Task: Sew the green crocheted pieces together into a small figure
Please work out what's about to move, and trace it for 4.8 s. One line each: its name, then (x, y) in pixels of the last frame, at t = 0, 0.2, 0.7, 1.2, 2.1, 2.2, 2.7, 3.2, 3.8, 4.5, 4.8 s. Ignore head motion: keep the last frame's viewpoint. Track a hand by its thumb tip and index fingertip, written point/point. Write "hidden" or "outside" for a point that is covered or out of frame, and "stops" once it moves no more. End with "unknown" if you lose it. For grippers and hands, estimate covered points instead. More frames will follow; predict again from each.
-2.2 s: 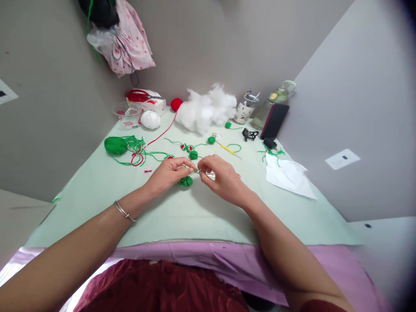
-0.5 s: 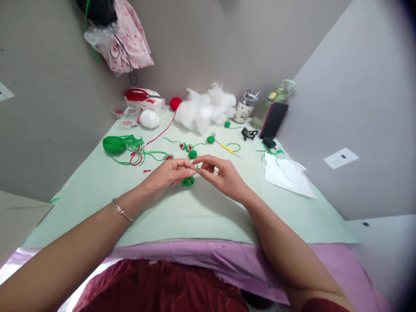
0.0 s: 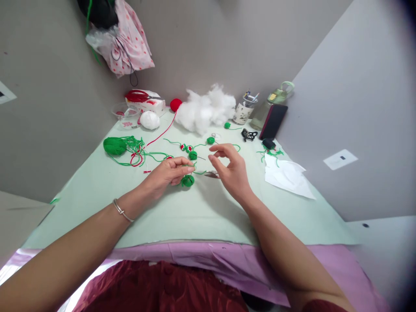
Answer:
thin metal sewing needle: (196, 166) hidden hidden hidden (202, 161) (202, 158) (197, 160) (192, 162) stops
left hand: (196, 169)/(192, 170) (197, 167)/(194, 168) (194, 162)/(188, 168) (195, 169)/(190, 176) (194, 165)/(196, 181) (198, 169)/(200, 188) (191, 160)/(194, 168) (191, 166)/(199, 160) (191, 169)/(200, 160) (190, 170)/(201, 163) (190, 170)/(201, 167)
right hand: (212, 156)/(211, 156) (193, 170)/(196, 174) (212, 156)/(213, 161) (197, 173)/(197, 178) (208, 161)/(210, 170) (205, 164)/(208, 172) (188, 181)/(182, 185) (198, 166)/(193, 170) stops

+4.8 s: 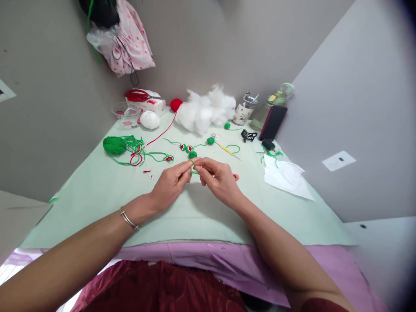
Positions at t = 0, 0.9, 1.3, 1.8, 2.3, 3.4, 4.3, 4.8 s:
left hand: (190, 170)/(201, 167) (188, 171)/(201, 166) (189, 171)/(201, 165) (191, 170)/(202, 163) (189, 170)/(201, 163) (191, 166)/(191, 164) (190, 167)/(184, 168) (187, 167)/(182, 167)

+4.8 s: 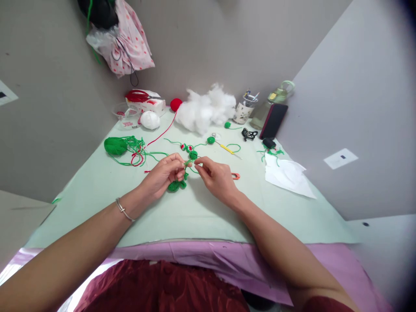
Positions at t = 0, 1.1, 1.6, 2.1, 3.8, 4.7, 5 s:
green crocheted ball with long yarn tail: (183, 184) (189, 180) (191, 180) (185, 178) (199, 180) stops
green crocheted ball with narrow limb: (174, 186) (174, 186) (174, 186) (174, 186) (167, 170) (182, 155) (181, 161)
thin metal sewing needle: (189, 162) (202, 156) (220, 145) (200, 159) (218, 146) (205, 156) (202, 157)
left hand: (187, 166)/(182, 166) (192, 162)/(187, 170) (196, 169)/(192, 176) (195, 167)/(197, 161) (168, 158)/(171, 157) (180, 155)/(185, 150) (183, 154)/(188, 156)
right hand: (198, 166)/(195, 167) (206, 157)/(206, 160) (223, 145)/(225, 147) (205, 161)/(208, 164) (218, 147)/(219, 152) (211, 151)/(212, 155) (203, 157)/(202, 160)

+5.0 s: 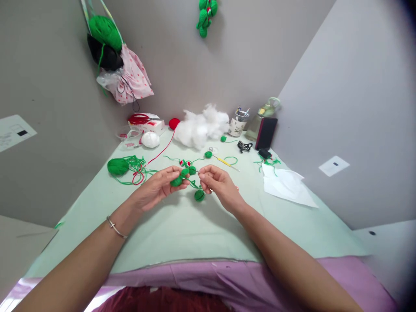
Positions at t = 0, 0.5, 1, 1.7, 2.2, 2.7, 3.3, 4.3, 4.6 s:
green crocheted ball with narrow limb: (178, 179) (178, 181) (179, 195) (187, 178) (189, 197) (189, 201) stops
thin metal sewing needle: (198, 174) (192, 180) hidden hidden (193, 179) (192, 183) (192, 182) (196, 177) (192, 185)
left hand: (180, 172)/(185, 173) (181, 176)/(184, 177) (191, 180)/(193, 183) (188, 178)/(185, 179) (189, 181)/(189, 180) (195, 190)/(191, 186) (194, 187)/(195, 190) (193, 182)/(188, 189) (194, 186)/(191, 191)
right hand: (199, 174)/(200, 177) (190, 184)/(192, 186) (195, 186)/(190, 185) (193, 184)/(192, 176) (195, 183)/(194, 183) (192, 185)/(191, 186) (193, 185)/(191, 184) (195, 183)/(196, 181) (190, 188)/(195, 189)

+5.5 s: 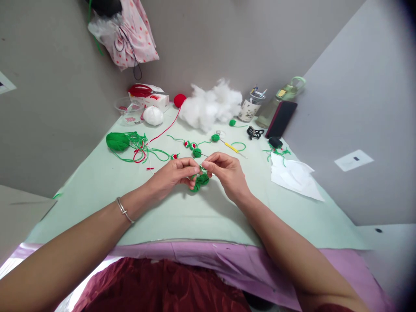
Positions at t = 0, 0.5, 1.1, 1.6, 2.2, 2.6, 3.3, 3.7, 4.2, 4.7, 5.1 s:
green crocheted ball with narrow limb: (196, 185) (196, 186) (196, 187) (196, 187) (196, 186) (196, 188) (194, 182) (190, 177) (191, 187) (191, 187) (187, 190)
thin metal sewing needle: (201, 166) (201, 166) (201, 166) (201, 166) (201, 166) (200, 167) (200, 164) (196, 164) (206, 156) (204, 160) (203, 160)
left hand: (203, 169)/(197, 175) (202, 169)/(198, 175) (202, 167)/(199, 175) (203, 169)/(199, 175) (202, 168)/(199, 173) (203, 168)/(200, 173) (200, 164)/(196, 170) (198, 164)/(194, 166) (206, 171)/(200, 176) stops

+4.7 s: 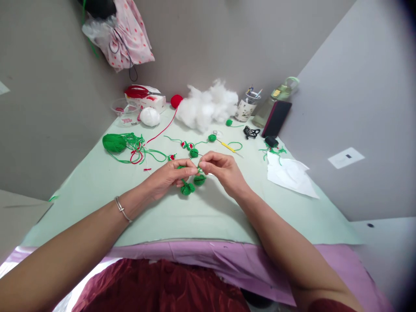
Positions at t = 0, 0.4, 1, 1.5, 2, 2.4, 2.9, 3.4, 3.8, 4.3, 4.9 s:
green crocheted ball with long yarn tail: (199, 179) (199, 179) (196, 184) (200, 187) (191, 179) (192, 179) (191, 181) stops
green crocheted ball with narrow limb: (187, 187) (184, 189) (182, 195) (193, 180) (189, 162) (188, 158) (189, 156) (192, 159) (193, 160) (194, 161) (195, 164)
thin metal sewing needle: (200, 159) (199, 160) (218, 142) (220, 141) (206, 156) (199, 158) (199, 157) (197, 160) (200, 159) (200, 161) (201, 163)
left hand: (200, 170)/(193, 176) (200, 168)/(195, 175) (200, 180)/(195, 183) (200, 189)/(199, 177) (190, 158)/(191, 154) (191, 161)/(193, 153) (188, 156)/(192, 152) (192, 159)/(196, 153) (191, 159)/(197, 154) (193, 161)/(199, 155) (195, 162)/(199, 159)
right hand: (199, 164)/(202, 167) (201, 163)/(202, 165) (222, 144)/(223, 149) (227, 143)/(228, 143) (215, 151)/(215, 148) (205, 161)/(200, 163) (207, 160)/(202, 161) (203, 162)/(199, 164) (205, 163)/(200, 161) (203, 163)/(202, 164) (204, 164)/(202, 165)

